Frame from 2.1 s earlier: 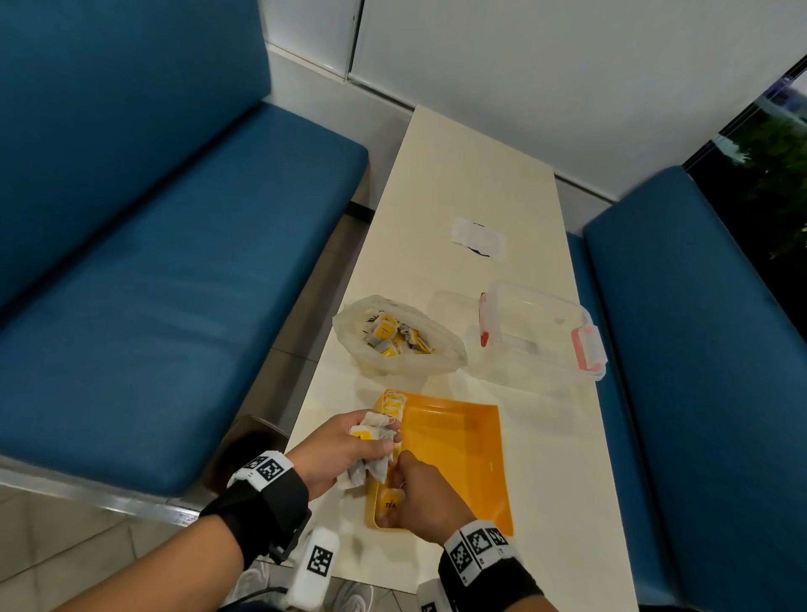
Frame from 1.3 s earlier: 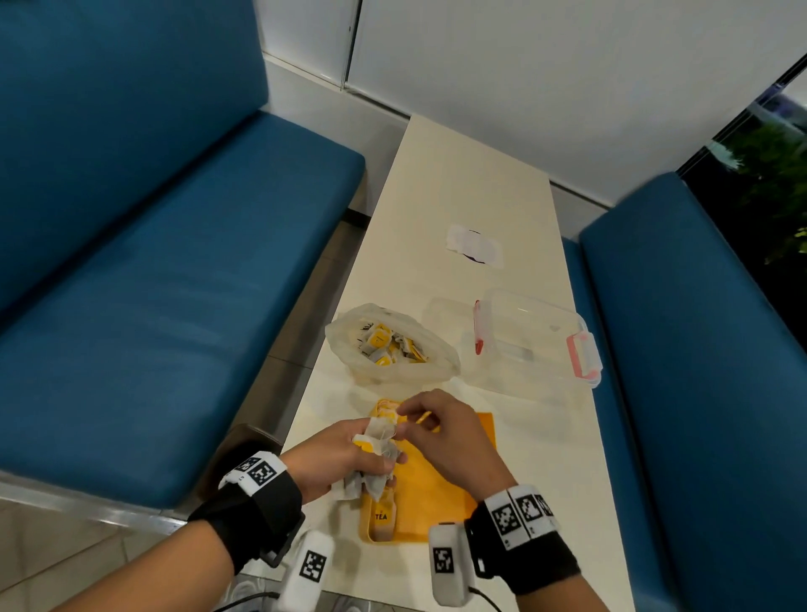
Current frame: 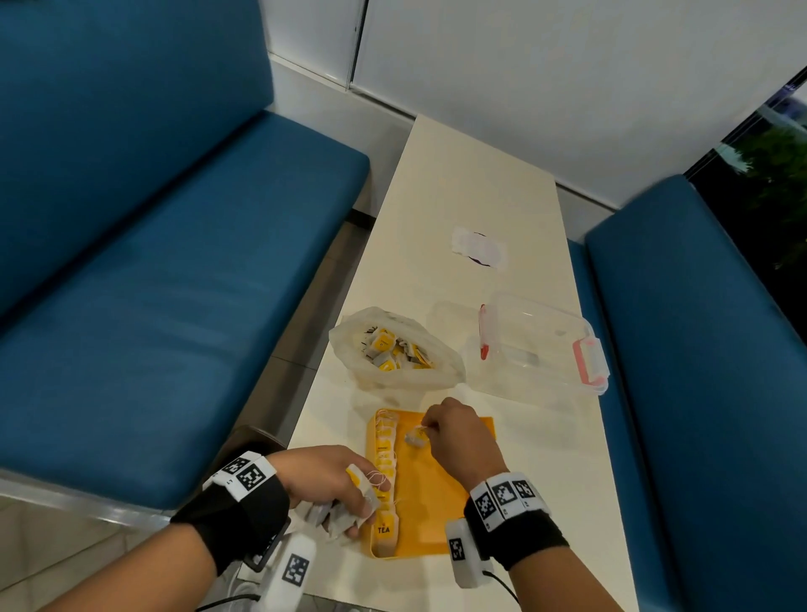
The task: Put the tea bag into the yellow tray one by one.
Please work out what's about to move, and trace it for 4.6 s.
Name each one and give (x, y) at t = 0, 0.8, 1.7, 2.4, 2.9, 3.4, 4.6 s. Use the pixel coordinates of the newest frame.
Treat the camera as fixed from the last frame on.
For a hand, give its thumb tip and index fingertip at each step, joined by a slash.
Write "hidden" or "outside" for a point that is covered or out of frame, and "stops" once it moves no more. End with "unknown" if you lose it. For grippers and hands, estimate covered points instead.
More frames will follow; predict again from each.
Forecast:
bunch of tea bags: (349, 503) (315, 508) (326, 478) (334, 427) (336, 424) (331, 420) (346, 433)
tea bag with yellow tag: (416, 437) (380, 433) (389, 437) (389, 437) (389, 437) (389, 437) hidden
tea bag with yellow tag: hidden hidden hidden hidden (346, 433) (407, 455) (387, 440)
left hand: (367, 513)/(387, 492) (335, 515)/(359, 502) (352, 478)/(362, 469) (344, 404)/(359, 405) (341, 401)/(358, 400) (334, 397)/(347, 394) (346, 404)/(365, 403)
right hand: (434, 421)/(423, 420) (391, 425)/(393, 424) (397, 426)/(403, 413) (328, 478)/(327, 465) (349, 449)/(346, 445) (419, 448)/(423, 449) (396, 436)/(402, 434)

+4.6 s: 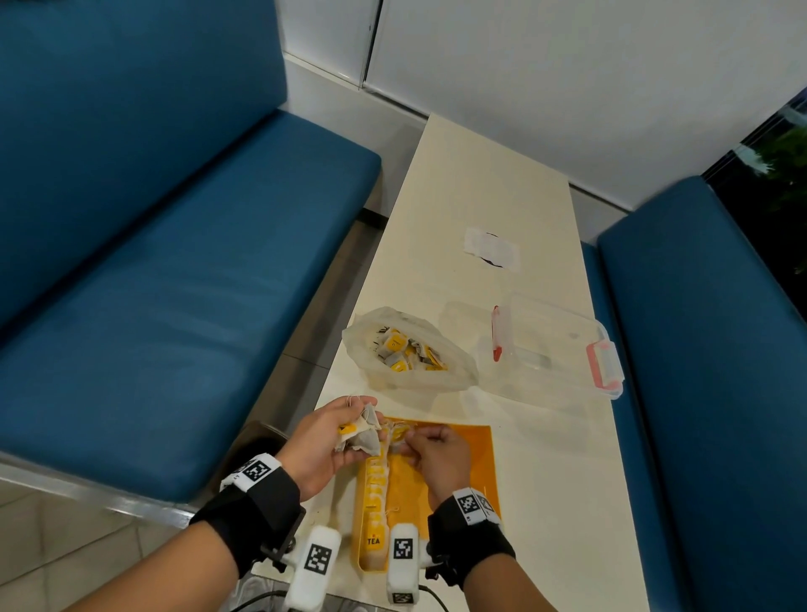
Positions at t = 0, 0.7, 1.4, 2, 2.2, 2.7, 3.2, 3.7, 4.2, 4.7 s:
tea bag with yellow tag: hidden (360, 423) (370, 406) (420, 446) (410, 462) (400, 454) stops
tea bag with yellow tag: hidden hidden hidden hidden hidden hidden hidden hidden (381, 430) (401, 407)
left hand: (360, 404)/(378, 403) (355, 382)/(387, 400) (344, 377)/(375, 392) (346, 384)/(371, 394) (352, 387)/(375, 397) (348, 388)/(373, 400) (344, 388)/(372, 403) (345, 387)/(377, 402) (361, 386)/(391, 403) (350, 387)/(380, 403)
right hand: (408, 436)/(414, 435) (368, 421)/(377, 435) (377, 408)/(378, 404) (431, 438)/(432, 438) (421, 452)/(423, 450) (409, 451)/(407, 445) (405, 445)/(407, 442) (418, 433)/(422, 425) (375, 422)/(370, 412) (410, 404)/(409, 402)

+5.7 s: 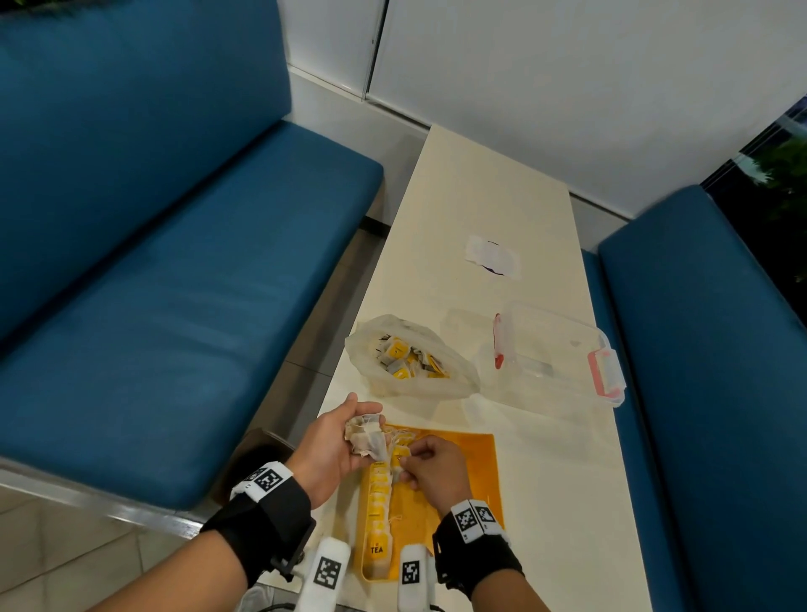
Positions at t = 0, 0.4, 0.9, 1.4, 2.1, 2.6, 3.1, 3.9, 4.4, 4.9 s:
bunch of tea bags: (366, 437) (367, 435) (378, 438) (368, 423) (347, 416) (343, 436) (347, 441) (348, 433) (362, 429) (360, 431)
tea bag with yellow tag: hidden hidden (391, 441) (397, 437) (421, 445) (416, 480) (404, 481) stops
left hand: (353, 396)/(382, 410) (357, 397)/(383, 409) (384, 413)/(398, 413) (395, 436)/(390, 409) (372, 427)/(368, 406) (378, 445)/(365, 428) (379, 465)/(367, 434) (346, 429)/(359, 412) (363, 429)/(377, 409) (357, 431)/(371, 411)
right hand: (404, 463)/(408, 457) (414, 448)/(415, 443) (401, 439)/(400, 430) (395, 443)/(400, 428) (420, 446)/(431, 440) (422, 470)/(424, 473) (409, 475)/(410, 472) (401, 444)/(405, 434) (367, 449)/(353, 438) (383, 440)/(381, 437)

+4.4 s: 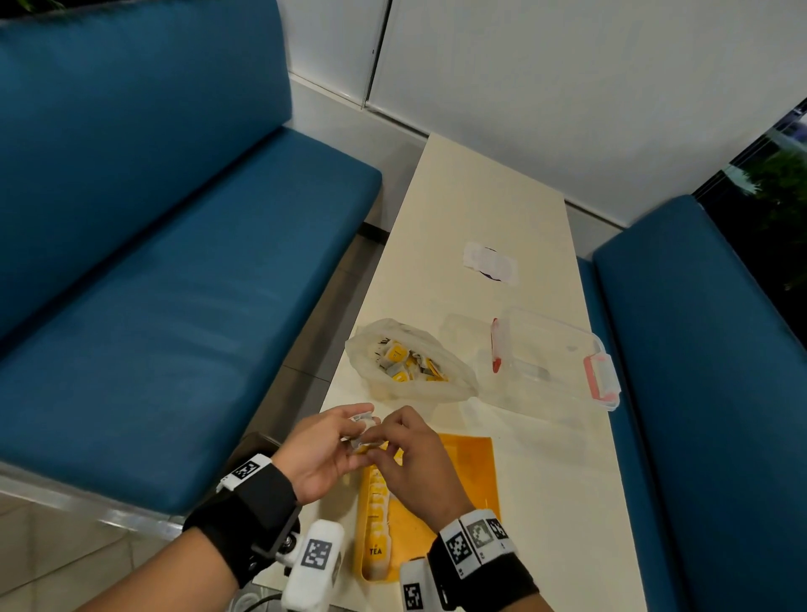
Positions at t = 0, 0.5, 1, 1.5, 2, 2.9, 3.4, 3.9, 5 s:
bunch of tea bags: (362, 430) (361, 433) (344, 437) (344, 440) (347, 446) (352, 437) (362, 429) (368, 418) hidden
tea bag with yellow tag: hidden (376, 438) (413, 428) (410, 491) (399, 494) hidden hidden (401, 487) (401, 487)
tea bag with yellow tag: hidden hidden hidden hidden hidden hidden (370, 435) (377, 429) (412, 436)
left hand: (363, 431)/(377, 411) (357, 432)/(371, 413) (346, 437)/(358, 420) (372, 448)/(364, 432) (377, 472)/(365, 438) (341, 437)/(363, 420) (353, 428)/(374, 418) (359, 429)/(375, 412) (365, 434)/(368, 433)
right hand: (367, 450)/(354, 439) (383, 441)/(381, 438) (428, 430)/(430, 431) (420, 478)/(422, 478) (404, 478)/(405, 475) (373, 451)/(371, 435) (368, 439)/(373, 432) (388, 429)/(387, 428) (420, 433)/(423, 435)

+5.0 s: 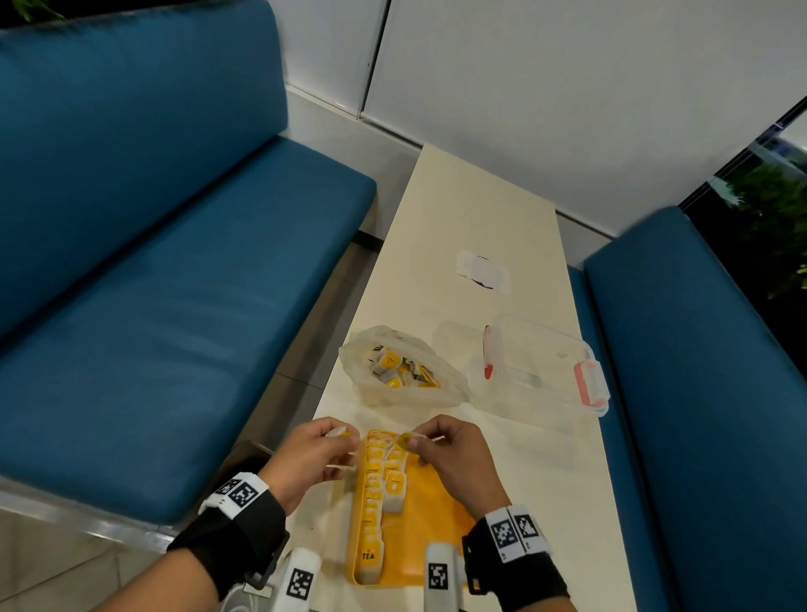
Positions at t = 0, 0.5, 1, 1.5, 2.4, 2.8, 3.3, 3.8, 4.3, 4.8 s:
tea bag with yellow tag: (405, 442) (402, 506) (393, 504) (394, 501) (394, 501) (394, 501) hidden hidden hidden hidden
tea bag with yellow tag: (338, 434) (345, 459) (345, 459) (338, 453) (374, 434) (404, 461) (398, 515) (394, 506) stops
left hand: (358, 439)/(361, 439) (372, 480)/(360, 468) (371, 485)/(359, 468) (367, 481)/(357, 457) (383, 445)/(379, 452) (363, 449)/(363, 456) (374, 472)/(370, 441) (373, 478)/(372, 442) (394, 377)/(401, 382) (386, 374)/(391, 348)
right hand: (413, 439)/(416, 441) (407, 496)/(410, 494) (395, 493)/(400, 488) (402, 468)/(402, 451) (384, 437)/(384, 434) (416, 455)/(420, 457) (404, 512)/(410, 508) (402, 497)/(404, 490) (448, 396)/(478, 383) (445, 366)/(441, 361)

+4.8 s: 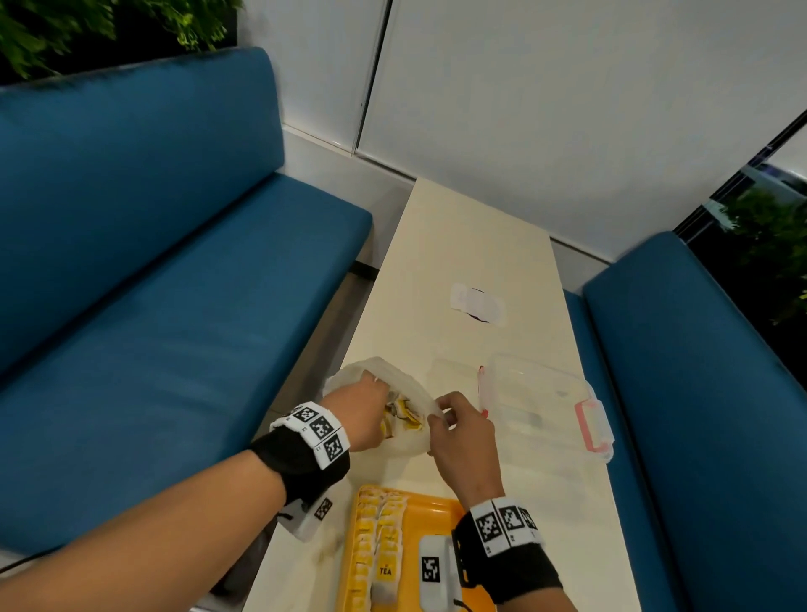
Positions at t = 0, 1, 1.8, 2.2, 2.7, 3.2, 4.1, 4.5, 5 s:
bunch of tea bags: hidden hidden hidden (423, 408) (404, 381) (389, 480) (381, 526) (375, 519) (335, 500)
translucent plastic bag: (391, 404) (393, 407) (391, 404) (417, 399) (415, 404) (382, 406) stops
tea bag with yellow tag: hidden hidden hidden hidden (412, 378) (403, 448) (397, 477) (406, 457) (424, 483)
right hand: (435, 417)/(431, 411) (434, 422)/(425, 415) (440, 421)/(433, 417) (463, 410)/(456, 407) (454, 421)/(455, 418) (423, 450)/(430, 427) (406, 470)/(406, 472) (414, 453)/(416, 455) (439, 479)/(441, 478)

